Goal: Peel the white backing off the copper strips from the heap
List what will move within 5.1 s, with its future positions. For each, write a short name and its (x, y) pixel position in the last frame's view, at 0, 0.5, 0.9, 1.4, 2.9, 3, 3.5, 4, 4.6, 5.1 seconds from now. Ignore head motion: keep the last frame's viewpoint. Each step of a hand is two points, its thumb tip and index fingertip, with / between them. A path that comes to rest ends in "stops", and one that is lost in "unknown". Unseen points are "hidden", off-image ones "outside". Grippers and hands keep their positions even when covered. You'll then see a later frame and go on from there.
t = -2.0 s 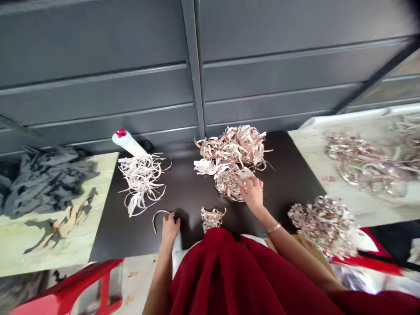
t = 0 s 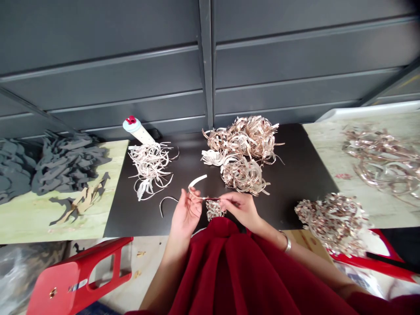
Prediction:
copper strip with white backing: (192, 187) (188, 207) (205, 242) (211, 247) (213, 242) (211, 246) (202, 248) (208, 189) (229, 194) (217, 187)
left hand: (186, 189)/(193, 190) (214, 203)/(215, 212) (214, 206)/(219, 218) (219, 210)/(220, 224) (219, 213)/(217, 227) (217, 213)/(216, 229) (216, 214)/(215, 227) (220, 211)/(215, 223) (214, 213)/(213, 226) (210, 215)/(214, 223)
right hand: (221, 200)/(218, 202) (223, 207)/(214, 206) (222, 205)/(215, 206) (223, 202)/(223, 212) (222, 208)/(223, 215) (223, 209)/(224, 215) (221, 207)/(220, 215) (215, 213)/(219, 217) (230, 211)/(226, 214) (215, 215)/(217, 213)

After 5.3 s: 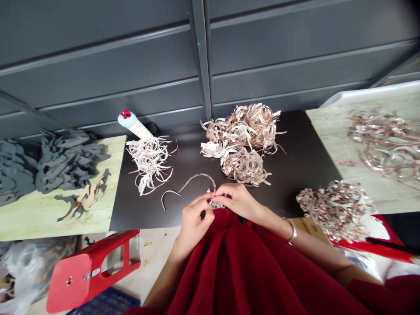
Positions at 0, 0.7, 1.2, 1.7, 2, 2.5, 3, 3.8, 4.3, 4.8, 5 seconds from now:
copper strip with white backing: (210, 178) (202, 192) (205, 194) (211, 209) (213, 220) (217, 234) (221, 239) (221, 239) (223, 248) stops
left hand: (209, 208)/(211, 218) (219, 211)/(213, 195) (213, 214)/(212, 195) (209, 196)/(203, 211) (210, 197)/(210, 190) (209, 195)/(213, 200) (209, 196)/(215, 203) (209, 198)/(217, 205) (211, 200)/(219, 204) stops
right hand: (214, 197)/(215, 203) (218, 203)/(210, 201) (216, 207)/(210, 199) (211, 190)/(210, 183) (207, 192)/(211, 199) (216, 191)/(209, 196) (216, 190)/(213, 198) (215, 194)/(212, 199) (217, 199)/(215, 204) (219, 197)/(214, 202) (222, 195)/(217, 200)

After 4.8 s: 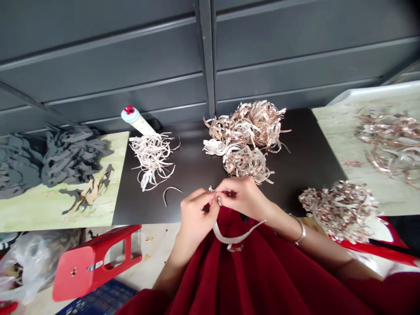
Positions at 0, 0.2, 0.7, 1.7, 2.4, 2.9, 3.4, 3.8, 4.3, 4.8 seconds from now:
copper strip with white backing: (227, 240) (228, 242) (228, 239) (228, 239) (212, 189) (213, 192) (214, 191) (218, 175) (220, 176) (214, 182)
left hand: (214, 198)/(220, 204) (215, 198)/(221, 203) (214, 197)/(219, 199) (215, 198)/(222, 202) (215, 194)/(210, 198) (220, 206)/(217, 216) (216, 209)/(218, 221) (215, 205)/(221, 211) (220, 202)/(225, 199) (222, 199)/(228, 194)
right hand: (222, 194)/(217, 199) (224, 192)/(219, 197) (222, 192)/(221, 201) (225, 191)/(223, 200) (218, 193)/(222, 200) (219, 209)/(222, 213) (229, 203)/(226, 206) (223, 203)/(219, 205) (227, 201)/(223, 209) (227, 194)/(223, 199)

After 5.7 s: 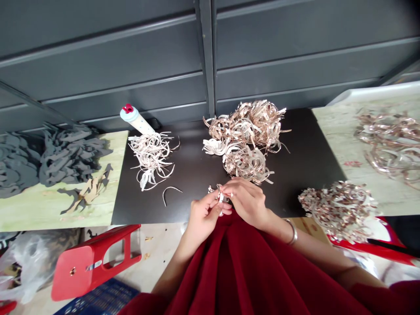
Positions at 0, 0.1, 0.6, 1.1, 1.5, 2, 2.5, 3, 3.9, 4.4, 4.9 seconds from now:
copper strip with white backing: (220, 194) (220, 194) (221, 189) (223, 187) (216, 189) (221, 188) (219, 195) (222, 186) stops
left hand: (225, 203)/(228, 192) (226, 204)/(229, 192) (220, 199)/(227, 192) (218, 195)/(223, 202) (217, 195)/(224, 201) (221, 200)/(229, 207) (224, 201)/(231, 214) (224, 201)/(233, 207) (219, 200)/(225, 189) (219, 203)/(226, 191) (220, 207)/(226, 192)
right hand: (229, 192)/(221, 196) (229, 192)/(222, 196) (228, 188)/(223, 191) (228, 186)/(225, 190) (225, 201)/(219, 193) (227, 196)/(220, 198) (227, 199)/(226, 196) (229, 183)/(226, 191) (234, 190)/(226, 195) (227, 195)/(221, 196) (231, 188)/(223, 193)

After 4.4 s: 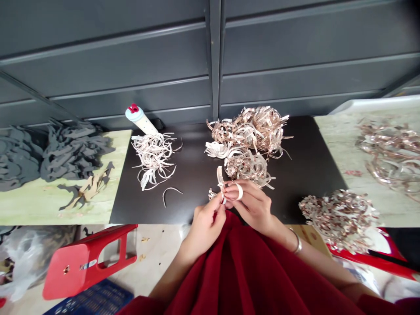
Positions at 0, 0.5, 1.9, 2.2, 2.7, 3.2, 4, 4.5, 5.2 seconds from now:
copper strip with white backing: (224, 189) (224, 192) (199, 197) (200, 199) (200, 204) (196, 204) (195, 207) (195, 207) (179, 182)
right hand: (230, 198)/(224, 199) (235, 191)/(227, 196) (224, 186)/(219, 185) (233, 203)/(224, 196) (226, 187)/(226, 191) (224, 207)/(217, 207) (223, 209)/(201, 193) (224, 210)/(211, 199) (216, 188)/(216, 186)

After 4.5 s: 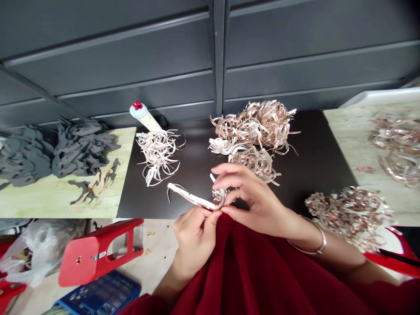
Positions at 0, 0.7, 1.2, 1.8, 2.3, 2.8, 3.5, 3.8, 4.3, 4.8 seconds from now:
copper strip with white backing: (198, 200) (183, 176) (164, 175) hidden hidden hidden hidden hidden hidden hidden
copper strip with white backing: hidden hidden hidden (232, 178) (211, 177) (219, 167) (206, 185) (189, 199) (211, 234) (214, 235)
left hand: (216, 210)/(218, 222) (193, 184)/(195, 188) (171, 179)/(172, 182) (205, 185)/(206, 189) (217, 190)/(216, 198) (217, 192)/(212, 186) (225, 198)/(221, 200) (219, 193)/(219, 199) (223, 197)/(228, 205) (225, 200)/(227, 210)
right hand: (227, 204)/(215, 193) (220, 183)/(219, 181) (237, 184)/(234, 182) (236, 186)/(237, 191) (235, 177)/(227, 182) (231, 183)/(229, 184) (228, 200)/(215, 194) (228, 198)/(225, 201) (229, 198)/(222, 200) (228, 197)/(231, 209)

